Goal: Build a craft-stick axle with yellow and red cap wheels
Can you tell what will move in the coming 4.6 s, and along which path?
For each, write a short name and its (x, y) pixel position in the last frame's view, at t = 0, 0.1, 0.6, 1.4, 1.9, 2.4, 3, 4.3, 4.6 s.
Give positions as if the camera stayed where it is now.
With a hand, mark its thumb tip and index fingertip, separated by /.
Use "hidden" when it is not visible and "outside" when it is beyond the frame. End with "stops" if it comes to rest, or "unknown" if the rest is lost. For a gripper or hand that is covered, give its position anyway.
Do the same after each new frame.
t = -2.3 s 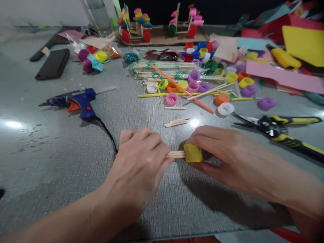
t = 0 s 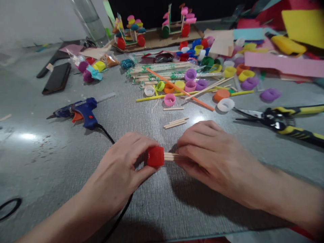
wooden stick axle with red and yellow cap wheels: (175, 157) (175, 157) (176, 157) (176, 156) (176, 157) (175, 157) (182, 154) (179, 150) (178, 149)
left hand: (157, 159)/(160, 156) (157, 159)/(160, 156) (159, 160)/(160, 156) (158, 161)/(161, 156) (158, 162)/(160, 157) (159, 162)/(161, 157) (159, 161)/(160, 155) (159, 157)/(159, 152) (159, 159)/(159, 149)
right hand: (176, 157)/(182, 163) (176, 157)/(181, 163) (175, 157)/(180, 163) (175, 156)/(180, 161) (175, 158)/(181, 164) (175, 158)/(180, 164) (209, 162)/(216, 156) (206, 153)/(208, 154) (206, 156)/(203, 146)

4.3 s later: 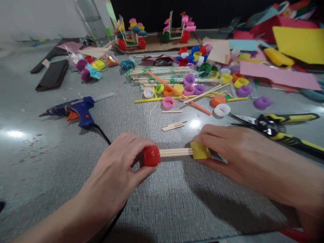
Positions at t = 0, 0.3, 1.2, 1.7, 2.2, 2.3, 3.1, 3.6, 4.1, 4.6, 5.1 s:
wooden stick axle with red and yellow cap wheels: (176, 153) (176, 152) (176, 151) (176, 151) (176, 151) (176, 151) (176, 151) (176, 151) (176, 151) (176, 150) (174, 144)
left hand: (156, 159)/(156, 154) (156, 161)/(157, 151) (157, 163)/(156, 154) (157, 163)/(157, 153) (157, 162)/(157, 153) (157, 163)/(157, 153) (156, 162)/(157, 151) (156, 162)/(158, 152) (157, 162)/(158, 151) (156, 161)/(158, 151) (155, 153)/(157, 142)
right hand: (202, 156)/(204, 158) (202, 159)/(201, 149) (204, 151)/(203, 153) (204, 152)/(201, 152) (202, 151)/(201, 152) (202, 151)/(201, 151) (204, 151)/(203, 153) (203, 151)/(204, 154) (203, 152)/(205, 154) (203, 152)/(205, 154) (199, 146)/(202, 146)

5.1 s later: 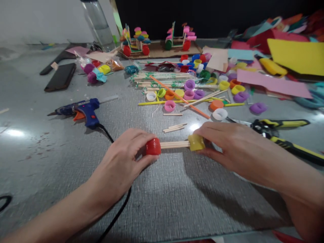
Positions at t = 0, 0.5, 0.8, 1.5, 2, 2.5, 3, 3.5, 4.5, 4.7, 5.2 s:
wooden stick axle with red and yellow cap wheels: (175, 144) (175, 143) (175, 142) (175, 143) (173, 141) (172, 141) (172, 141) (172, 141) (170, 136) stops
left hand: (157, 153)/(159, 143) (156, 151)/(158, 142) (156, 150)/(159, 138) (156, 149)/(159, 139) (156, 153)/(159, 137) (154, 151)/(155, 128) (152, 148)/(153, 138) (152, 148)/(153, 140) (151, 149)/(150, 125) (153, 146)/(147, 121) (149, 145)/(148, 126)
right hand: (199, 147)/(201, 147) (197, 146)/(199, 146) (196, 145)/(200, 145) (197, 145)/(199, 145) (196, 153)/(192, 132) (196, 146)/(195, 140) (196, 144)/(197, 143) (196, 143)/(197, 144) (195, 143)/(191, 120) (196, 134)/(192, 118) (191, 138)/(187, 128)

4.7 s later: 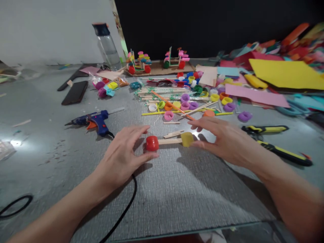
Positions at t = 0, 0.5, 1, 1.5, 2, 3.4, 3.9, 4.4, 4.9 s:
wooden stick axle with red and yellow cap wheels: (170, 141) (169, 141) (168, 138) (168, 141) (168, 142) (174, 145) (173, 147) stops
left hand: (156, 149)/(150, 129) (152, 149)/(151, 133) (150, 146)/(151, 136) (153, 151)/(152, 143) (152, 150)/(153, 144) (153, 151)/(158, 140) (154, 153)/(160, 143) (157, 152)/(161, 143) (160, 153)/(161, 145)
right hand: (191, 139)/(188, 125) (188, 143)/(184, 134) (188, 140)/(184, 134) (187, 143)/(185, 137) (186, 143)/(185, 140) (177, 151)/(176, 144) (175, 147)/(176, 151) stops

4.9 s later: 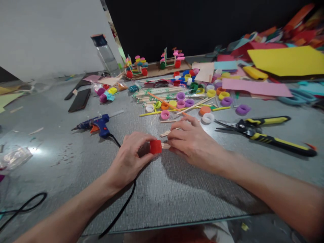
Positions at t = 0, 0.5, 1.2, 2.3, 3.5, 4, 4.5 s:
right hand: (169, 144)/(170, 148) (183, 138)/(183, 129) (190, 142)/(191, 142) stops

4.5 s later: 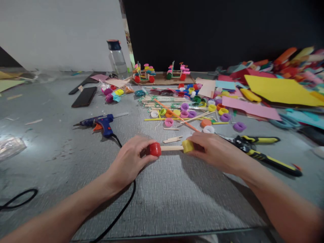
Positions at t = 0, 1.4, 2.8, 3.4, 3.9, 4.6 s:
left hand: (156, 156)/(158, 147) (155, 160)/(156, 139) (153, 155)/(153, 149) (154, 154)/(154, 148) (153, 158)/(153, 146) (154, 156)/(154, 148)
right hand: (189, 151)/(194, 152) (189, 154)/(184, 140) (187, 150)/(190, 151) (188, 150)/(192, 152) (190, 152)/(184, 141) (189, 150)/(183, 143)

